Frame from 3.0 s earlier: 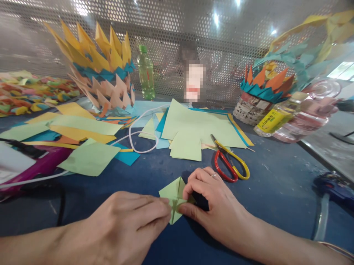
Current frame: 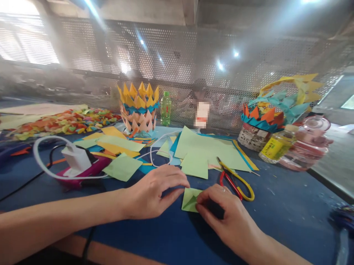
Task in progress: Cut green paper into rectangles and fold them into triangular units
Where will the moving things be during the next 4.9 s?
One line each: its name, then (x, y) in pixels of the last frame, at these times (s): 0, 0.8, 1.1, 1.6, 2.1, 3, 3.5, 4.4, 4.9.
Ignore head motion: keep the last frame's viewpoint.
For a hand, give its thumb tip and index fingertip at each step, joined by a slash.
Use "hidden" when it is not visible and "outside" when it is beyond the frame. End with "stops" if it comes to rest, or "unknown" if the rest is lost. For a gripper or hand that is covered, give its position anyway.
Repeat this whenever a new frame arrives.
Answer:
small folded green paper: (192, 200) (187, 208) (186, 208) (187, 208) (187, 207) (189, 207) stops
left hand: (182, 189)/(192, 190) (178, 219)/(184, 225) (176, 226)/(184, 234) (175, 228)/(189, 226) (175, 228)/(182, 232) (174, 227)/(179, 231) (175, 219)/(188, 221) (175, 221)/(191, 222) (175, 220)/(192, 220)
right hand: (203, 206)/(200, 210) (194, 213)/(189, 213) (197, 211)/(191, 218) (196, 211)/(192, 218) (197, 211)/(192, 219) (199, 213)/(192, 219) (199, 216)/(193, 223) (205, 214)/(191, 222) (209, 216)/(188, 222)

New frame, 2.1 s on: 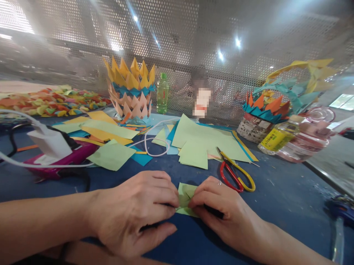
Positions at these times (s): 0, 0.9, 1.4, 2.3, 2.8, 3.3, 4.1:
left hand: (172, 224)/(180, 228) (170, 223)/(177, 227) (172, 213)/(187, 215) (172, 216)/(191, 216) (172, 214)/(192, 214) (178, 225)/(190, 219) (188, 238)/(186, 218)
right hand: (196, 203)/(191, 212) (199, 205)/(192, 212) (199, 209)/(192, 216) (206, 207)/(190, 216) (210, 208)/(187, 216) (208, 210)/(189, 218) (210, 207)/(200, 220)

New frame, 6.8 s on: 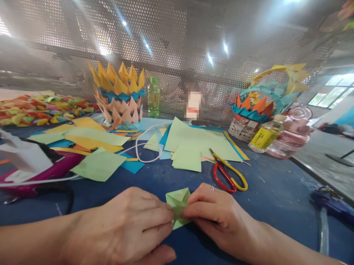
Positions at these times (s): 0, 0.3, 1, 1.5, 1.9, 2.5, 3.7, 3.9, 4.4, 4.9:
left hand: (174, 246)/(173, 238) (173, 239)/(182, 230) (171, 234)/(182, 226) (172, 237)/(179, 232) (173, 242)/(174, 238) (175, 248)/(179, 231) (176, 250)/(180, 232) (174, 252)/(180, 232) (179, 253)/(179, 231) (179, 254)/(181, 229)
right hand: (193, 212)/(181, 221) (195, 214)/(180, 226) (195, 214)/(181, 226) (195, 212)/(182, 224) (200, 217)/(185, 225) (202, 215)/(191, 225) (196, 224)/(183, 230) (198, 219)/(186, 230) (204, 215)/(192, 230) (205, 204)/(181, 207)

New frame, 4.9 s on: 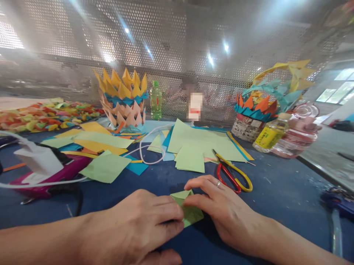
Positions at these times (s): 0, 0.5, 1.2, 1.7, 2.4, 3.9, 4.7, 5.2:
small folded green paper: (189, 209) (190, 212) (190, 203) (191, 201) (192, 200) (196, 202) (199, 203) (193, 205)
left hand: (184, 253)/(185, 229) (183, 245)/(181, 233) (181, 228)/(184, 220) (185, 231)/(189, 215) (189, 233)/(187, 220) (188, 230)/(184, 224) (184, 232)/(195, 212) (190, 235)/(190, 228)
right hand: (209, 205)/(185, 207) (204, 202)/(194, 207) (201, 210)/(193, 218) (201, 207)/(194, 216) (207, 215)/(197, 226) (215, 217)/(214, 231) (211, 207)/(203, 211) (206, 209)/(194, 214)

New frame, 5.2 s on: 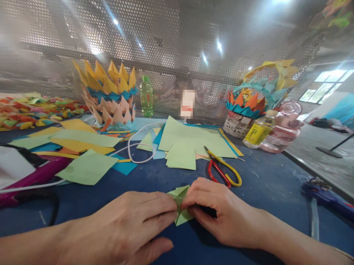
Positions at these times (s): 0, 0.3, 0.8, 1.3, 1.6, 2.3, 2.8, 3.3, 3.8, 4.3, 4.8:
small folded green paper: (181, 204) (181, 203) (181, 203) (181, 201) (182, 200) (183, 201) (183, 199) (183, 202) (186, 208) (182, 207) (174, 214)
left hand: (175, 237)/(177, 228) (171, 243)/(178, 229) (170, 241)/(181, 227) (170, 243)/(187, 224) (170, 245)/(188, 222) (159, 244)/(181, 232) (173, 249)/(183, 226) (172, 241)/(189, 218) (168, 241)/(172, 228) (162, 207)/(174, 200) (172, 195)/(173, 183)
right hand: (194, 206)/(182, 213) (195, 208)/(185, 216) (196, 210)/(188, 222) (200, 211)/(191, 222) (200, 210)/(192, 225) (205, 212)/(196, 228) (200, 222)/(187, 227) (203, 214)/(198, 225) (206, 197)/(192, 202) (202, 200)/(196, 206) (194, 204)/(188, 211)

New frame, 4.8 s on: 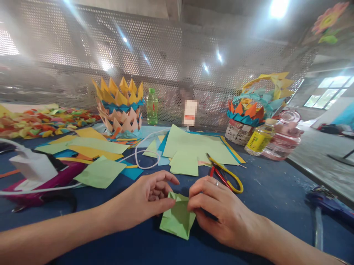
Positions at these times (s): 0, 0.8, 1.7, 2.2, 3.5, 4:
small folded green paper: (179, 216) (184, 189) (185, 212) (182, 209) (171, 181) (178, 156)
left hand: (177, 198)/(177, 187) (172, 200)/(181, 184) (173, 211)/(183, 220) (173, 203)/(180, 199) (168, 178)/(169, 178) (176, 159)/(179, 154)
right hand: (197, 206)/(191, 213) (196, 192)/(198, 197) (188, 220)/(195, 224) (188, 211)/(190, 203) (175, 187)/(174, 186) (175, 162)/(176, 153)

